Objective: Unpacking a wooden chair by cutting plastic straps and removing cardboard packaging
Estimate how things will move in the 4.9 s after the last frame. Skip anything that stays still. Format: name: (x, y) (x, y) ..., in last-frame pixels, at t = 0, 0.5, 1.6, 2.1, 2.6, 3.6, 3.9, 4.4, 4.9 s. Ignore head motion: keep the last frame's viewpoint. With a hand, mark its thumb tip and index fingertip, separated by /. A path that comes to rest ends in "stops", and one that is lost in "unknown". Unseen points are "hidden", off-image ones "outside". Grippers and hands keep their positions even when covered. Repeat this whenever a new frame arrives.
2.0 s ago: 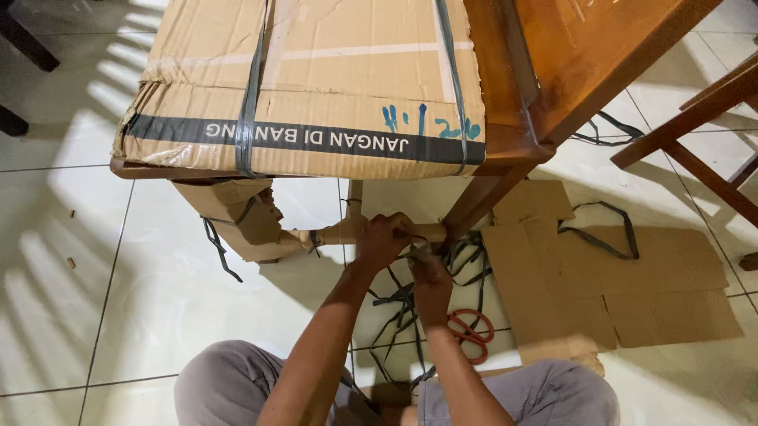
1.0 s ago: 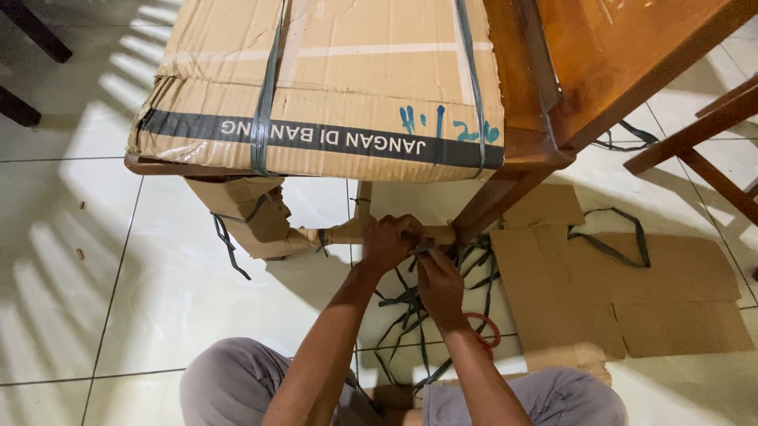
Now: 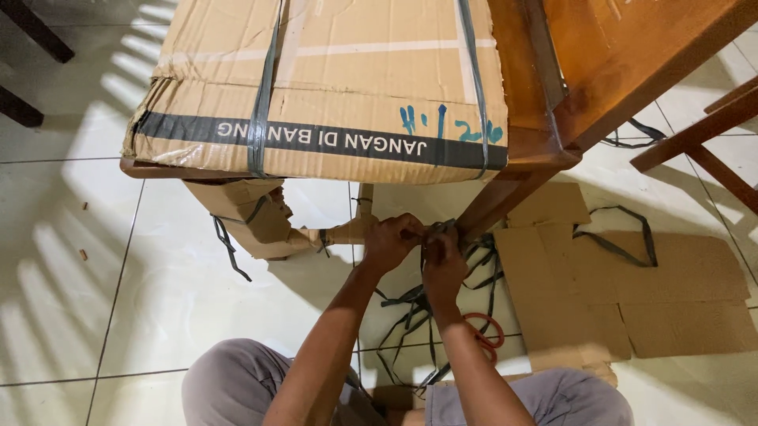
short dark plastic strap: (429, 237) (427, 236) (420, 244) (420, 249) (423, 252) (417, 266) (416, 268) (416, 272) (413, 256)
left hand: (420, 237)/(421, 230) (422, 233)/(422, 230) (415, 237)/(416, 238) (414, 234)/(414, 234) (414, 232)/(412, 232) (413, 246)/(411, 243) (418, 240)/(423, 245) (418, 240)/(423, 247) (407, 264)/(414, 262)
right hand: (433, 249)/(431, 238) (429, 241)/(426, 239) (428, 242)/(425, 246) (425, 257)/(424, 257) (423, 269)/(421, 269) (417, 292)/(414, 285) (420, 296)/(416, 293) (411, 302)/(410, 305) (453, 330)/(457, 315)

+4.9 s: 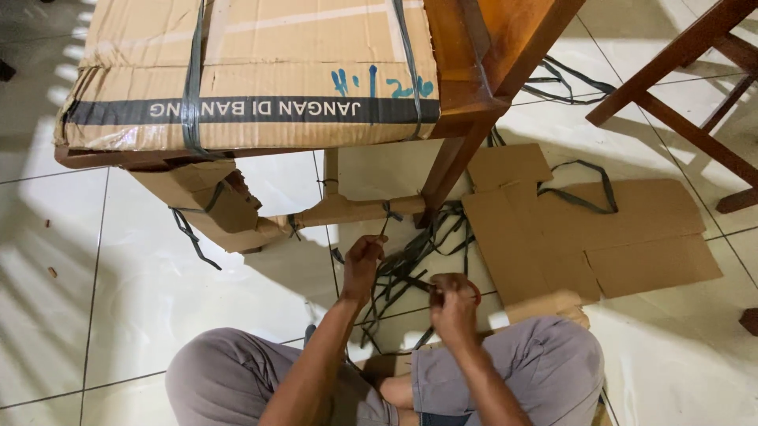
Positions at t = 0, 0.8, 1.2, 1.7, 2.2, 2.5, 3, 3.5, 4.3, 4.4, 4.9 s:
red-handled scissors: (441, 292) (437, 293) (434, 299) (425, 303) (462, 290) (446, 292) (423, 288) (416, 269) (418, 260) stops
left hand: (379, 240)/(386, 238) (377, 255)/(386, 243) (377, 254)/(384, 237) (376, 253)/(385, 242) (377, 256)/(387, 255) (378, 260)/(381, 243) (375, 250)/(382, 238) stops
right hand: (429, 297)/(432, 283) (434, 318)/(440, 315) (432, 307)/(427, 301) (423, 314)/(424, 313) (461, 299)/(478, 304) (447, 296)/(442, 296) (425, 290)/(420, 285) (417, 274)/(415, 270) (423, 270)/(420, 267) (422, 269)/(421, 266) (423, 263)/(422, 260)

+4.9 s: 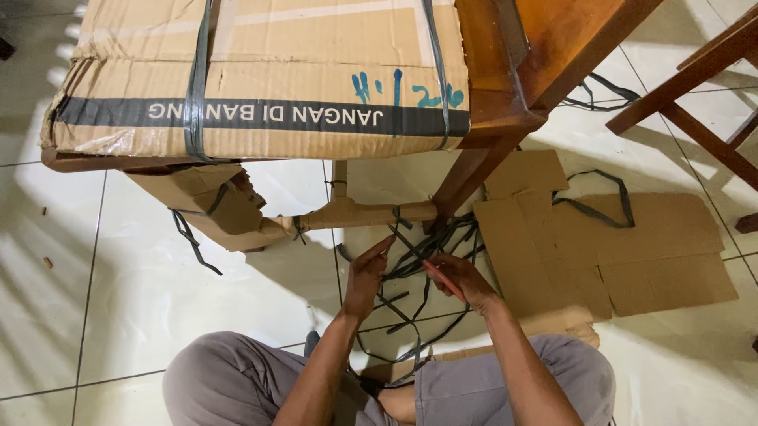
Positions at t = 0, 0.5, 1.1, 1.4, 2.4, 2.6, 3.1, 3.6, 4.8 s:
wooden chair partly wrapped in cardboard: (370, 73) (370, 73) (370, 73) (370, 73) (370, 73) (370, 73) (370, 73) (373, 67) (342, 57)
red-handled scissors: (429, 266) (428, 283) (432, 317) (525, 247) stops
short dark plastic strap: (392, 234) (385, 257) (395, 286) (408, 304) (406, 283) (405, 281) (455, 244) (440, 174) (432, 172)
left hand: (383, 261)/(390, 238) (380, 269)/(384, 248) (399, 287)/(399, 282) (407, 302)/(409, 298) (381, 274)/(383, 273) (373, 273)/(379, 272) (325, 233)/(316, 228) (318, 225)/(313, 231) (299, 225)/(295, 229)
right hand: (431, 272)/(430, 267) (431, 305)/(429, 295) (429, 304)/(429, 293) (413, 316)/(407, 311) (432, 290)/(428, 296) (429, 292)/(424, 294) (451, 247)/(450, 243) (435, 189)/(450, 184) (443, 205)/(449, 178)

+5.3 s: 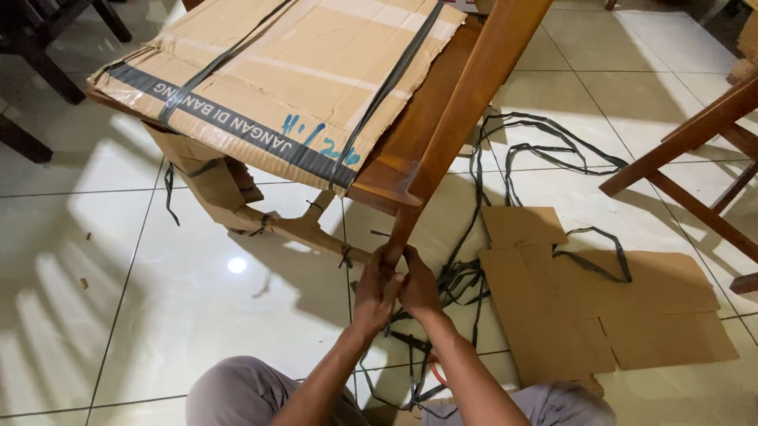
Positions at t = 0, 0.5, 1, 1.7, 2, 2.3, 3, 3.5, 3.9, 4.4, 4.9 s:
short dark plastic strap: (383, 238) (394, 239) (406, 273) (436, 340) (463, 349) (489, 365) (491, 372) (488, 378) stops
torn rectangular cardboard piece: (525, 304) (525, 304) (525, 304) (525, 304) (525, 304) (519, 309) (567, 252) (472, 264) (393, 258) (408, 257) (409, 254)
left hand: (402, 271)/(388, 247) (405, 263)/(387, 248) (390, 276)/(381, 261) (440, 346)/(443, 340) (461, 367)/(466, 353) (484, 369)/(486, 358) (503, 350)/(497, 324) (437, 308)/(421, 293) (378, 282)/(368, 265) (382, 266)/(367, 251) (377, 266)/(368, 247)
right hand: (395, 270)/(400, 246) (397, 273)/(401, 247) (410, 299)/(407, 281) (442, 344)/(445, 350) (472, 356)/(466, 342) (523, 323)/(527, 313) (610, 287)/(618, 314) (504, 309)/(504, 310) (436, 278)/(443, 263) (434, 280)/(449, 266) (402, 273)/(455, 246)

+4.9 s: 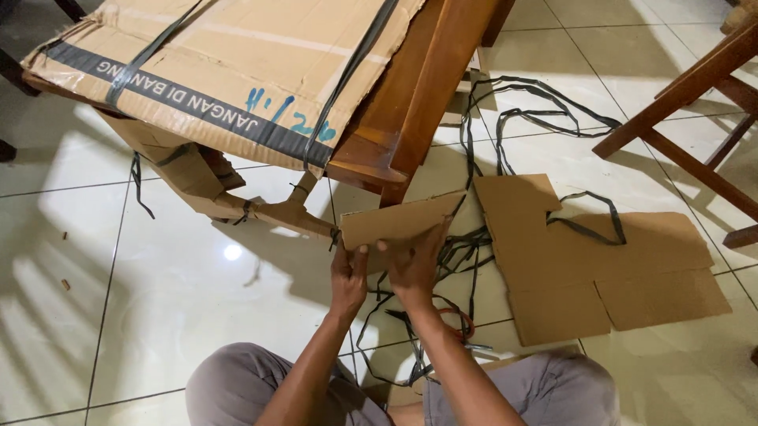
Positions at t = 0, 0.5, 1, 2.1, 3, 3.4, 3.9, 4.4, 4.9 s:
torn rectangular cardboard piece: (397, 231) (391, 227) (390, 231) (381, 228) (383, 222) (383, 220) (390, 222) (387, 221) (388, 214)
left hand: (364, 244)/(354, 226) (364, 228)/(343, 217) (355, 231)/(356, 213) (359, 214)/(348, 197) (416, 227)/(366, 195) (412, 225)/(373, 195) (407, 233)/(396, 201) (403, 226)/(390, 201) (390, 225)/(376, 202)
right hand: (389, 250)/(442, 219) (365, 241)/(419, 202) (416, 227)/(401, 218) (408, 209)/(394, 208) (410, 234)/(410, 200) (410, 206)/(403, 207) (409, 218)/(395, 213) (416, 215)/(412, 199) (367, 189)/(394, 172)

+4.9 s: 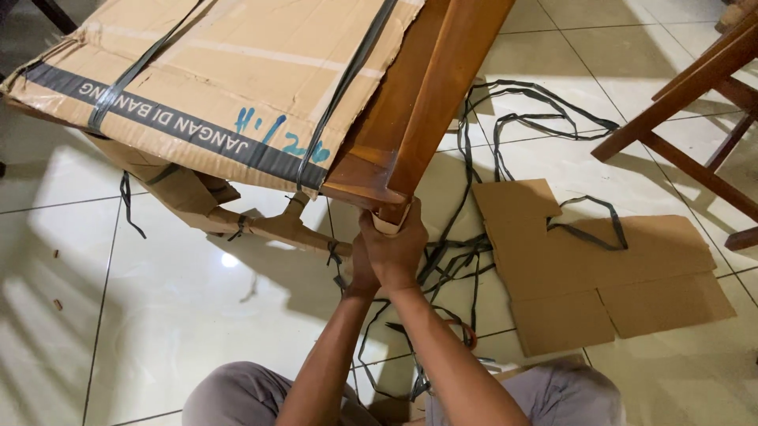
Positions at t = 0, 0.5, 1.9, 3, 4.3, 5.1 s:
red-handled scissors: (448, 331) (448, 331) (448, 331) (448, 331) (449, 371) (463, 359)
torn rectangular cardboard piece: (387, 233) (384, 234) (381, 246) (379, 245) (358, 283) (353, 303)
left hand: (390, 244)/(375, 220) (371, 255)/(352, 230) (378, 275)/(355, 257) (381, 280)/(358, 247) (387, 327)/(384, 319) (393, 330)/(392, 330)
right hand: (365, 212)/(393, 193) (362, 218)/(379, 196) (368, 224)/(382, 206) (359, 235)/(383, 208) (441, 366)/(450, 367) (450, 348)/(461, 336)

